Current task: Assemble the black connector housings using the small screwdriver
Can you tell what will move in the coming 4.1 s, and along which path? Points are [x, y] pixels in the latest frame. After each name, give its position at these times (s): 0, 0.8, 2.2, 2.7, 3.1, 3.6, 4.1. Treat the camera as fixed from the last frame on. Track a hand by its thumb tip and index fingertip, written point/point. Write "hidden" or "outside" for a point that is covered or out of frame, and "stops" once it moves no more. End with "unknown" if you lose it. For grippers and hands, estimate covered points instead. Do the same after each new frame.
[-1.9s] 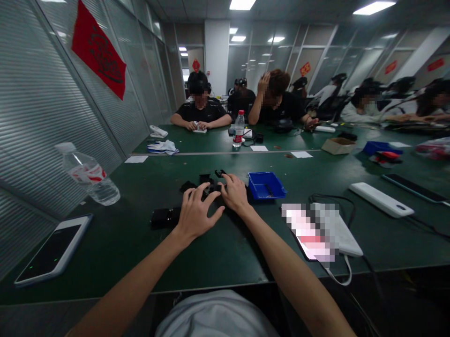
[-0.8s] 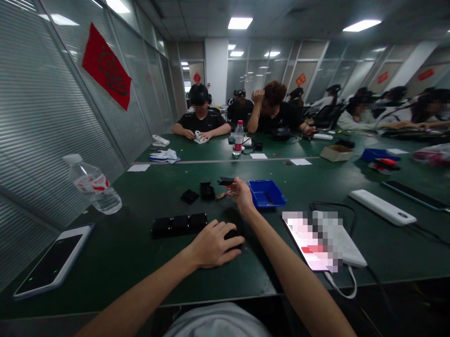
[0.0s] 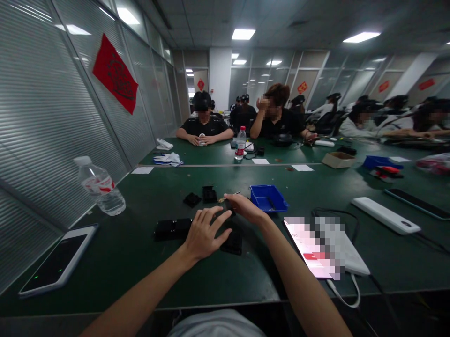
black square housing cover: [227, 206] [218, 217] [210, 222] [215, 219] [216, 218] [219, 226] [229, 239]
left hand: [228, 227]/[230, 212] [218, 217]/[216, 217] [201, 212]/[207, 208] [207, 220]/[214, 202] [215, 223]/[220, 207] [222, 232]/[223, 217] [229, 246]/[236, 229]
right hand: [223, 195]/[225, 203] [222, 198]/[227, 214] [218, 229]/[212, 221] [223, 220]/[218, 215] [224, 218]/[218, 214] [228, 195]/[229, 194] [231, 191]/[232, 190]

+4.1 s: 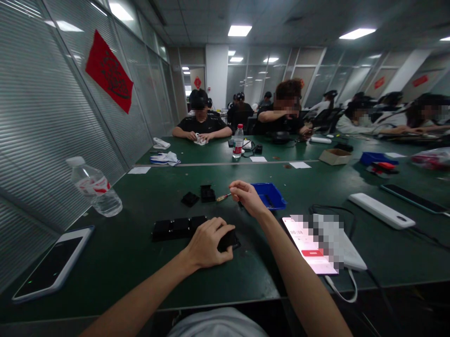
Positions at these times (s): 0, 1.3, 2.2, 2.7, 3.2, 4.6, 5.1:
left hand: [228, 244]/[235, 227] [228, 242]/[232, 230] [228, 242]/[229, 232] [230, 245]/[234, 233] [232, 247]/[238, 230] [237, 251]/[241, 234] [235, 249]/[240, 234]
right hand: [229, 190]/[230, 188] [228, 192]/[230, 191] [229, 191]/[231, 190] [227, 192]/[230, 191] [229, 189]/[231, 189] [205, 222]/[202, 216] [205, 227]/[202, 217]

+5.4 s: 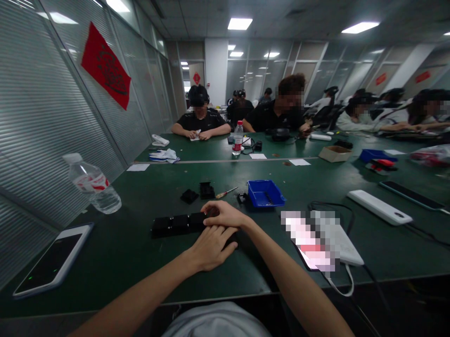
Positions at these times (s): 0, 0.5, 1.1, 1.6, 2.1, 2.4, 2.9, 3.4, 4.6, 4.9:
row of black connector housings: [180, 225] [178, 225] [172, 225] [181, 225] [183, 224] [184, 224] [185, 219] stops
left hand: [234, 244]/[238, 230] [235, 245]/[236, 233] [218, 228]/[221, 217] [161, 241]/[174, 217] [165, 236]/[176, 219] [167, 234]/[179, 216] [168, 230]/[181, 212] [168, 228]/[181, 211] [173, 230]/[183, 204] [185, 228]/[195, 207]
right hand: [204, 224]/[201, 214] [202, 227]/[200, 216] [206, 202]/[205, 208] [201, 232]/[198, 215] [201, 233]/[197, 216] [201, 232]/[197, 216] [201, 226]/[198, 208] stops

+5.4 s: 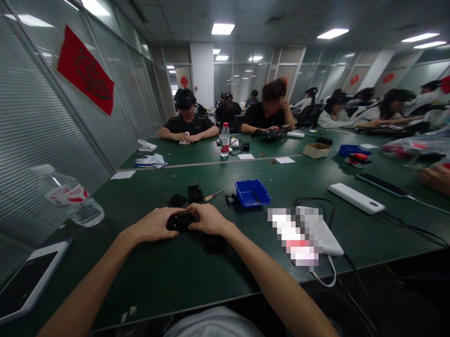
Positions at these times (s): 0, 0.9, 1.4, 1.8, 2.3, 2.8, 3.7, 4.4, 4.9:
row of black connector housings: [174, 222] [162, 225] stops
tiny screw: hidden hidden hidden hidden hidden [237, 182] [201, 209] [200, 212] [204, 215]
left hand: [175, 232]/[186, 212] [221, 241]/[227, 227] [222, 246]/[228, 231] [221, 246]/[228, 230] [221, 246]/[226, 228] [217, 235]/[219, 219] [201, 214]/[200, 213] [199, 212]/[199, 216] [204, 215]/[202, 219]
right hand: [190, 229]/[186, 212] [250, 192]/[246, 187] [249, 199]/[247, 191] [248, 200]/[245, 192] [249, 198]/[244, 190] [235, 186]/[239, 177] [203, 212]/[200, 196] [201, 213]/[197, 202] [206, 216]/[198, 209]

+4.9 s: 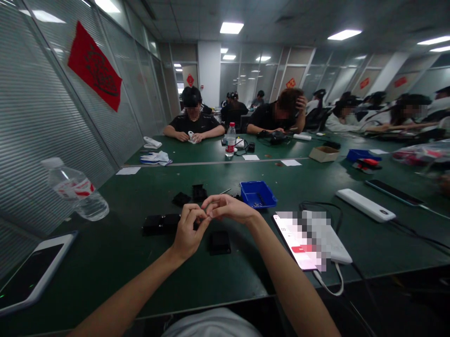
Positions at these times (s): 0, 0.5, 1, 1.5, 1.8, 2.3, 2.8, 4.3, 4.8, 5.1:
small screwdriver: [226, 191] [226, 191] [226, 191] [226, 191] [226, 191] [226, 191] [226, 191] [231, 202] [227, 211] [226, 211]
tiny screw: [208, 215] [211, 218] [220, 223] [227, 228] [227, 230] [226, 231] hidden hidden hidden hidden
left hand: [208, 215]/[206, 219] [210, 217]/[209, 219] [225, 248]/[218, 229] [221, 248]/[223, 232] [222, 247]/[223, 232] [222, 248]/[224, 232] [221, 250]/[225, 233] [225, 251]/[225, 237] stops
right hand: [210, 217]/[202, 209] [212, 217]/[204, 208] [222, 223]/[214, 214] [230, 232]/[227, 222] [230, 233]/[227, 222] [229, 236]/[226, 223] [225, 208]/[218, 204] [233, 176]/[229, 190] [228, 197]/[225, 211] [226, 199]/[225, 213]

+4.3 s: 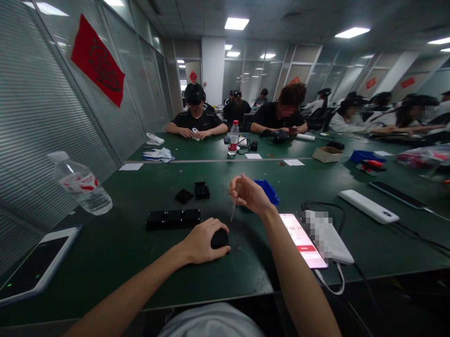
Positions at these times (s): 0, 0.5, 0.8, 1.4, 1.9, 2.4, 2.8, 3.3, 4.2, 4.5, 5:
small screwdriver: [235, 199] [230, 209] [229, 209] [231, 206] [229, 208] stops
right hand: [238, 174]/[233, 187] [232, 195]/[229, 209] [231, 197]/[229, 211] [235, 206]/[230, 205] [240, 207]/[234, 207] [237, 212]/[233, 208] [236, 206]/[228, 210] [237, 206]/[232, 210] [239, 213]/[226, 204] [237, 212]/[232, 211] [235, 204]/[230, 207]

